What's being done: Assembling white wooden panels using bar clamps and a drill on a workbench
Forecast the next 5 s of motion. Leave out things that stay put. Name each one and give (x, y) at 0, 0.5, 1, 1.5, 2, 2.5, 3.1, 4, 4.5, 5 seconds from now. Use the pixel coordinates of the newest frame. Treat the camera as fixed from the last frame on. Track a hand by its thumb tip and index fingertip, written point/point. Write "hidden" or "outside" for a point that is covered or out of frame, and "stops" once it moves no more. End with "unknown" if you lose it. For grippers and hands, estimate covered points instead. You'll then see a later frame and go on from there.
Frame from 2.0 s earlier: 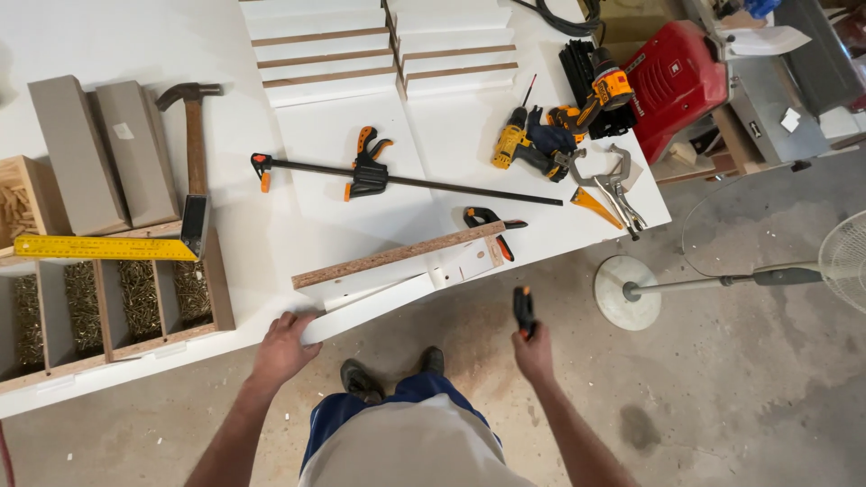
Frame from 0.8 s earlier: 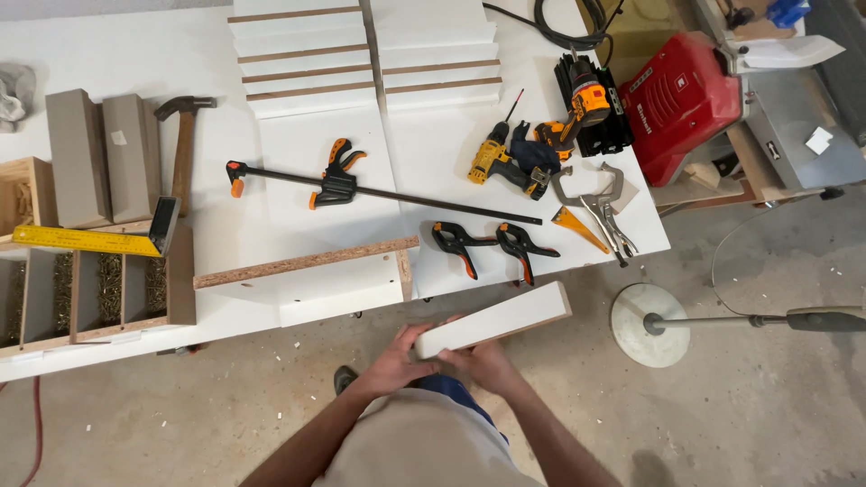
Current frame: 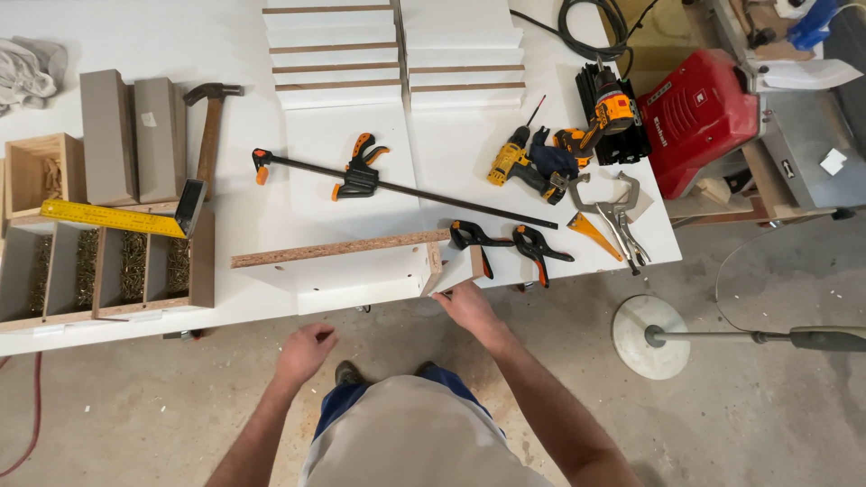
left hand: (338, 334)/(333, 330) (302, 302)/(290, 294) stops
right hand: (430, 295)/(449, 299) (428, 306)/(436, 298) (422, 298)/(433, 294) (407, 291)/(426, 277) (410, 290)/(427, 277) (411, 291)/(429, 278) (412, 291)/(428, 282) (411, 290)/(428, 279) (411, 295)/(430, 284) (421, 301)/(435, 289)

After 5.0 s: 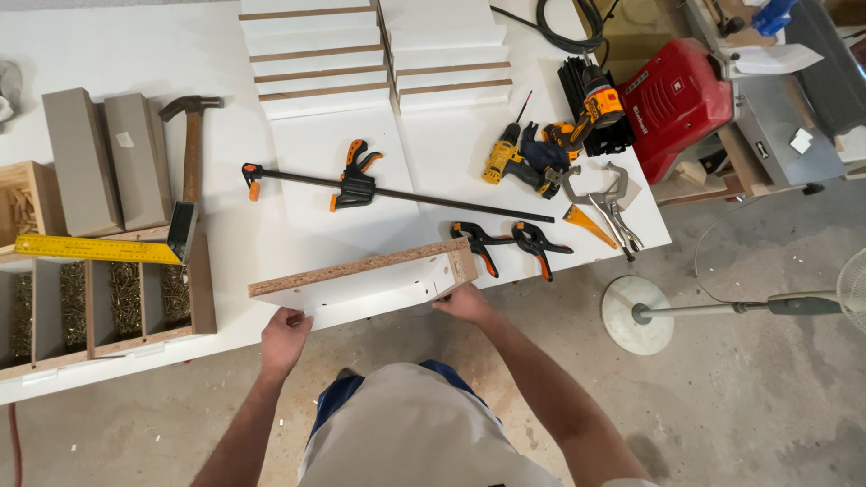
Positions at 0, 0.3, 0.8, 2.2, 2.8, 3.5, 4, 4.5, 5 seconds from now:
narrow white board: (460, 272) (459, 273) (455, 274) (426, 282) stops

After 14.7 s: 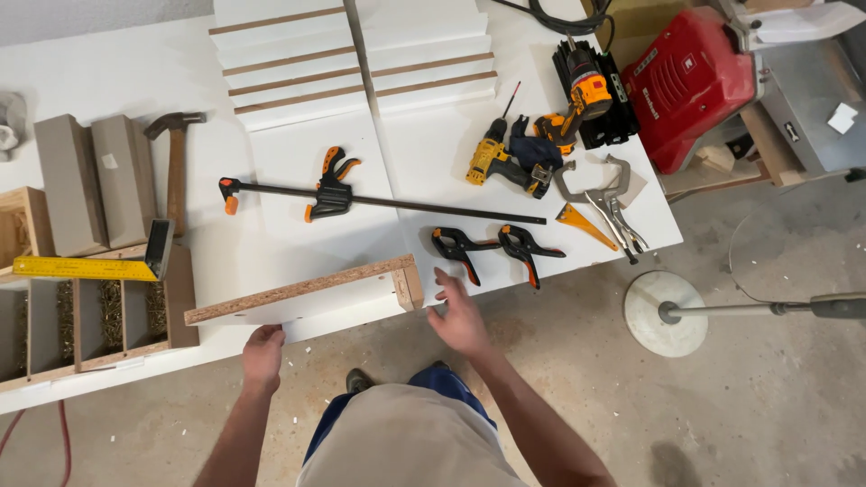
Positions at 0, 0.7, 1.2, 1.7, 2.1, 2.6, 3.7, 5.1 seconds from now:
narrow white board: (419, 285) (472, 296) (384, 383) (326, 332) (335, 321) (333, 318) (329, 379) (345, 317)
left hand: (280, 336)/(275, 327) (276, 359)/(271, 349) (314, 386)/(322, 388) (264, 356)/(239, 337) (269, 354)/(253, 329) (270, 351)/(251, 326) (268, 408)/(255, 395) (286, 351)/(264, 325)
right hand: (429, 311)/(436, 269) (495, 294)/(503, 288) (443, 359)/(452, 353) (386, 322)/(396, 317) (391, 316)/(400, 320) (390, 313)/(394, 324) (382, 358)/(385, 356) (403, 327)/(428, 307)

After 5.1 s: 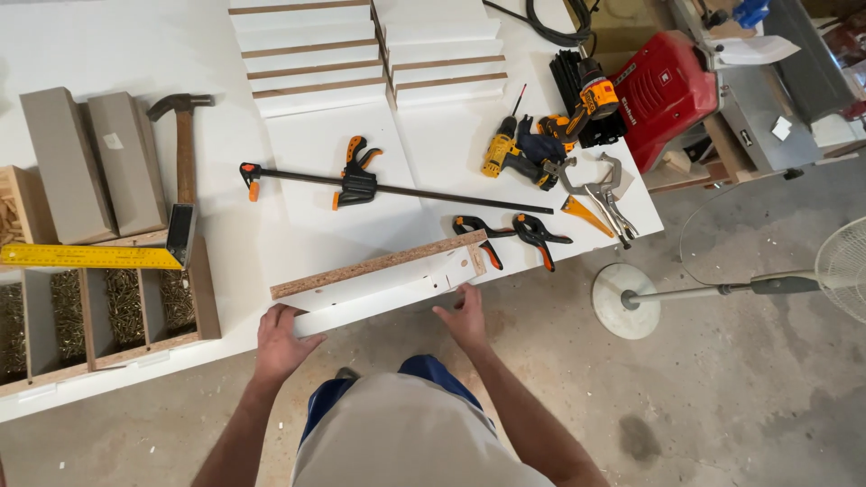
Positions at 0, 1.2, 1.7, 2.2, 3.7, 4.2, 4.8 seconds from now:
long black and orange bar clamp: (384, 188) (384, 188) (384, 188) (384, 188) (389, 180) (564, 155) (585, 401)
left hand: (323, 337)/(300, 312) (335, 336)/(296, 304) (326, 328)/(281, 316) (323, 320)/(291, 315) (345, 435)/(344, 440) (448, 397)/(448, 391) outside/(586, 486)
right hand: (436, 310)/(458, 290) (436, 305)/(453, 291) (438, 301)/(446, 268) (448, 273)/(440, 262) (472, 192)/(473, 190) (580, 279)/(585, 278) (514, 429)/(509, 405)

